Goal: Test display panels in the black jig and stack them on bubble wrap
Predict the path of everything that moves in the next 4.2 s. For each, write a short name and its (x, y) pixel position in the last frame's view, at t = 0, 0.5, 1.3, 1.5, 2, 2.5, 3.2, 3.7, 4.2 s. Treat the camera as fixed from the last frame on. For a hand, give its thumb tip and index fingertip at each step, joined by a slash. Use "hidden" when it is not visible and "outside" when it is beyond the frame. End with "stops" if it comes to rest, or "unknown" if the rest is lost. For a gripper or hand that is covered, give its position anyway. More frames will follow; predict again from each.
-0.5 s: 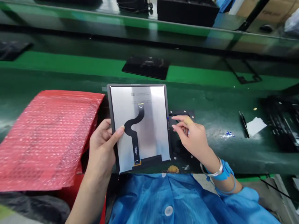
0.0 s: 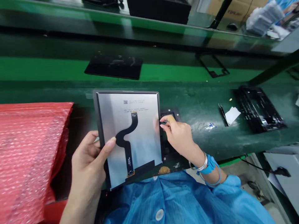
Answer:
display panel with flex cable: (129, 137) (133, 136) (133, 131) (131, 137) (163, 135) (163, 137) (155, 142) (155, 140) (151, 138)
left hand: (121, 141)/(111, 135) (126, 139)/(115, 135) (121, 132)/(119, 121) (117, 141)/(120, 121) (110, 159)/(107, 137) (122, 163)/(113, 139) (124, 160)/(125, 145) (123, 158)/(125, 144) (168, 162)/(170, 145)
right hand: (164, 126)/(161, 124) (164, 126)/(163, 127) (167, 155)/(149, 150) (149, 154)/(132, 155) (175, 124)/(178, 121) (171, 127)/(175, 121) (167, 127)/(172, 121) (168, 125)/(177, 128) (174, 111)/(183, 114)

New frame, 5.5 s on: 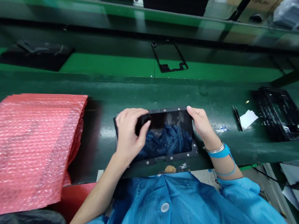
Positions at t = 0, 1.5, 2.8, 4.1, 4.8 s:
display panel with flex cable: (156, 134) (152, 107) (186, 62) (113, 62) (113, 62)
thin black plastic frame: (169, 56) (169, 56) (169, 56) (199, 96) (168, 134)
red bubble wrap sheet: (37, 149) (37, 149) (37, 149) (37, 149) (48, 191)
left hand: (147, 121)/(146, 115) (128, 131)/(124, 124) (160, 67)/(161, 68) (223, 135)/(220, 102) unknown
right hand: (187, 106)/(191, 119) (186, 107)/(184, 114) (214, 107)/(210, 101) (193, 126)/(189, 121) (195, 131)/(191, 133)

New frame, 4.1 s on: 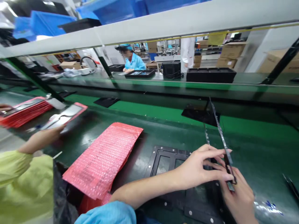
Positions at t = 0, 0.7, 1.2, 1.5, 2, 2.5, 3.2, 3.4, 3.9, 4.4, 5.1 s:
display panel with flex cable: hidden (108, 155) (108, 155) (111, 155) (114, 153) (104, 148) (169, 159) (171, 160) (165, 157) (204, 154) (206, 182)
thin black plastic frame: (221, 146) (191, 177) (186, 182) (185, 182) (188, 184) (187, 183) (187, 183) (187, 183) (187, 183) (187, 183) hidden
red bubble wrap sheet: (105, 159) (106, 192) (107, 220) (104, 220) stops
right hand: (220, 176)/(215, 169) (223, 184)/(221, 187) (213, 184)/(215, 188) (211, 178)/(213, 192) (214, 179)/(231, 205) (219, 170)/(225, 185) (195, 165)/(193, 165) (195, 167)/(194, 168) (262, 196)/(267, 196) (203, 172)/(199, 162) (205, 176)/(213, 173)

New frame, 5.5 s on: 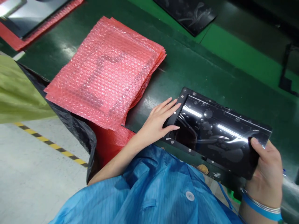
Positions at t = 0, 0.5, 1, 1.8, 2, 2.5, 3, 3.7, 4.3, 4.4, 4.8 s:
display panel with flex cable: (221, 136) (220, 136) (220, 135) (205, 129) (194, 124) (186, 123) (187, 120) (187, 98) (193, 100) (201, 100) (220, 97)
left hand: (181, 129)/(181, 104) (181, 129)/(183, 107) (183, 130)/(186, 114) (186, 129)/(191, 114) (219, 167)/(233, 151) (229, 169)/(234, 160) (232, 115)/(231, 106) (186, 70)/(184, 75) (203, 74)/(194, 79) (215, 88)/(201, 89) (243, 106)/(226, 99)
right hand: (247, 138)/(249, 134) (246, 137)/(248, 134) (246, 136)/(249, 131) (257, 130)/(259, 144) (254, 123)/(257, 132) (236, 119)/(254, 128) (266, 119)/(257, 125) (293, 130)/(269, 143) outside/(265, 130) outside/(266, 129) outside/(269, 128)

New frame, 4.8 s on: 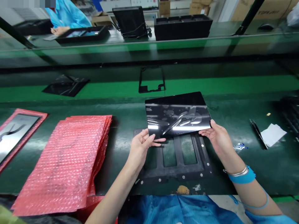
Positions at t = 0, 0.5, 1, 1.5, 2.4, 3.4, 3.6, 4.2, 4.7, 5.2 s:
display panel with flex cable: (178, 115) (196, 73) (113, 95) stops
display panel with flex cable: hidden hidden hidden hidden hidden (73, 158) (73, 158) (81, 151) (74, 150) (64, 149)
thin black plastic frame: (152, 79) (152, 79) (144, 75) (214, 63) (167, 158) (167, 159) (167, 159) (163, 158) stops
red bubble wrap sheet: (63, 165) (63, 165) (63, 165) (63, 165) (63, 165) hidden hidden outside stops
left hand: (160, 134)/(157, 130) (174, 85)/(173, 84) (151, 88)/(150, 84) (198, 102)/(194, 98) (93, 161)/(102, 149) unknown
right hand: (210, 119)/(205, 127) (228, 121)/(228, 111) (220, 126)/(215, 121) (205, 133)/(208, 118) (197, 148)/(198, 148) (197, 139)/(209, 151) (196, 137)/(207, 147) (199, 134)/(205, 139) (192, 157)/(192, 153) (190, 162)/(187, 159)

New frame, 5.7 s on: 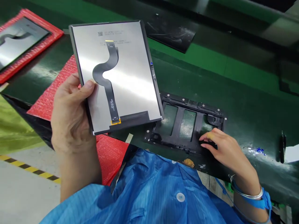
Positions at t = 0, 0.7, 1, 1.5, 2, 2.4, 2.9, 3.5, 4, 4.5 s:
display panel with flex cable: (118, 77) (125, 84) (153, 96) (181, 109) (176, 93) (190, 107) (240, 90) (205, 131) (200, 130) (198, 128)
left hand: (104, 85)/(95, 74) (110, 89)/(104, 82) (141, 99)/(136, 89) (172, 112)/(167, 101) (175, 99)/(168, 75) (191, 108)/(188, 97) (138, 99)/(140, 82) (160, 132)/(158, 106) (160, 131)/(163, 113) (162, 130)/(166, 117)
right hand: (204, 140)/(201, 141) (205, 135)/(202, 137) (208, 126)/(203, 126) (209, 118)/(207, 119) (264, 145)/(264, 148) (207, 139)/(201, 130) (260, 116)/(255, 121) (220, 126)/(227, 125) (218, 124)/(225, 123) (215, 121)/(223, 120)

